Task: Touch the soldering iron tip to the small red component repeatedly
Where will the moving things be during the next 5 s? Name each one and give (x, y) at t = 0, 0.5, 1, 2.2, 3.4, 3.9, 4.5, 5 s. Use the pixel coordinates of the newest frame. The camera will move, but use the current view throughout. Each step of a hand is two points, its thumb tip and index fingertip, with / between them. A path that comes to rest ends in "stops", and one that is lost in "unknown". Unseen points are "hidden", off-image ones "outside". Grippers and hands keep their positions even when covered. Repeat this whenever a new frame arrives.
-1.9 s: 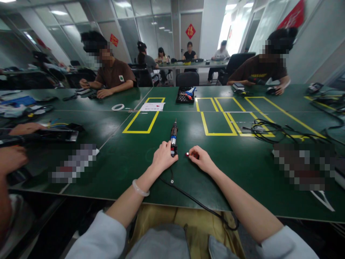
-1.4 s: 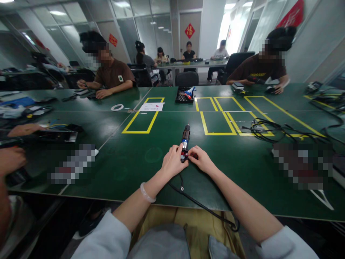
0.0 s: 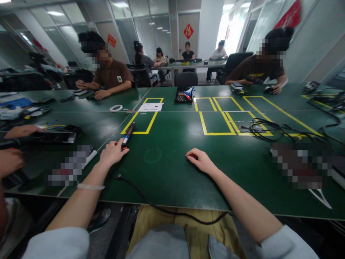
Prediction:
black corded soldering iron with blue label: (127, 137) (122, 135) (118, 138) (118, 138) (118, 138) (122, 138) (170, 139) (184, 142)
left hand: (129, 148)/(123, 141) (123, 146)/(118, 145) (180, 148)/(183, 146) (186, 157)/(185, 154) (139, 145)/(135, 136) (125, 152)/(119, 143) (173, 155)/(169, 144) (186, 160)/(184, 144)

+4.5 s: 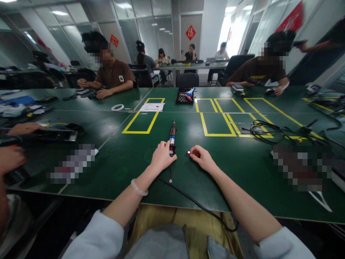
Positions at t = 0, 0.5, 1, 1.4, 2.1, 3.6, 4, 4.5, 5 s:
black corded soldering iron with blue label: (172, 139) (186, 142) (188, 142) (175, 140) (126, 136) stops
left hand: (175, 155)/(171, 144) (188, 160)/(186, 144) (191, 156)/(187, 142) (176, 153)/(172, 140) (127, 147)/(121, 139) (189, 154)/(188, 154) (189, 156)/(188, 153) (180, 154)/(181, 147) (129, 148)/(122, 142)

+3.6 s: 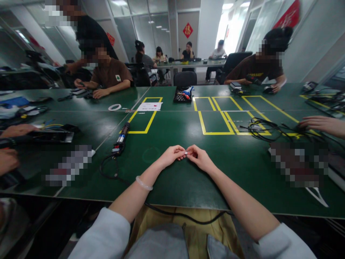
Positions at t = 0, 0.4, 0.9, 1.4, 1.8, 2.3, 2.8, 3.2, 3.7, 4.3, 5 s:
black corded soldering iron with blue label: (121, 139) (121, 139) (121, 139) (121, 137) (134, 137) (177, 141) (183, 142) (183, 142) (164, 139) (121, 136) (115, 137)
left hand: (187, 153)/(186, 153) (186, 156)/(185, 152) (178, 154)/(178, 147) (125, 149)/(118, 143) (139, 151)/(134, 141) (180, 158)/(178, 143) (185, 159)/(183, 143) (186, 156)/(182, 142) (165, 152)/(161, 139) (122, 146)/(116, 140) (152, 142)/(152, 142)

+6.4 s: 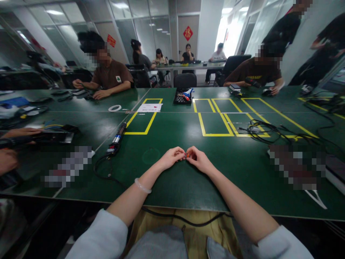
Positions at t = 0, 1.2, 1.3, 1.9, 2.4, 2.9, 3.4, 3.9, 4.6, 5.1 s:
black corded soldering iron with blue label: (116, 140) (116, 140) (119, 136) (131, 139) (174, 142) (185, 143) (187, 142) (152, 140) (119, 138) (116, 141)
left hand: (186, 156)/(185, 155) (135, 146)/(127, 137) (125, 149)/(116, 141) (136, 152)/(130, 145) (177, 159)/(174, 147) (188, 162)/(184, 147) (187, 156)/(182, 142) (152, 151)/(147, 140) (119, 150)/(112, 145) (163, 145)/(163, 145)

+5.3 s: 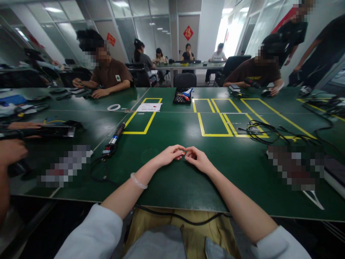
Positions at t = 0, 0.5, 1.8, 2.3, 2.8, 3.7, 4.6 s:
black corded soldering iron with blue label: (114, 140) (114, 140) (114, 140) (114, 139) (134, 140) (185, 143) (185, 143)
left hand: (184, 152)/(187, 151) (184, 151)/(184, 155) (172, 154)/(172, 148) (115, 154)/(109, 146) unknown

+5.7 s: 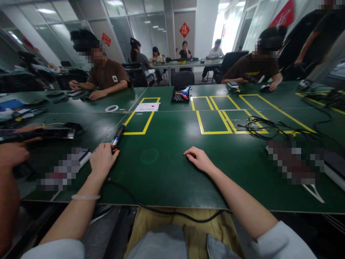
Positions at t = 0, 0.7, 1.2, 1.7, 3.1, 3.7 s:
black corded soldering iron with blue label: (116, 140) (113, 142) (113, 142) (113, 142) (117, 140) (165, 139)
left hand: (118, 150)/(112, 147) (185, 150)/(187, 148) (184, 151)/(184, 154) (185, 157)/(183, 154) (123, 154)/(118, 147) (169, 155)/(165, 143)

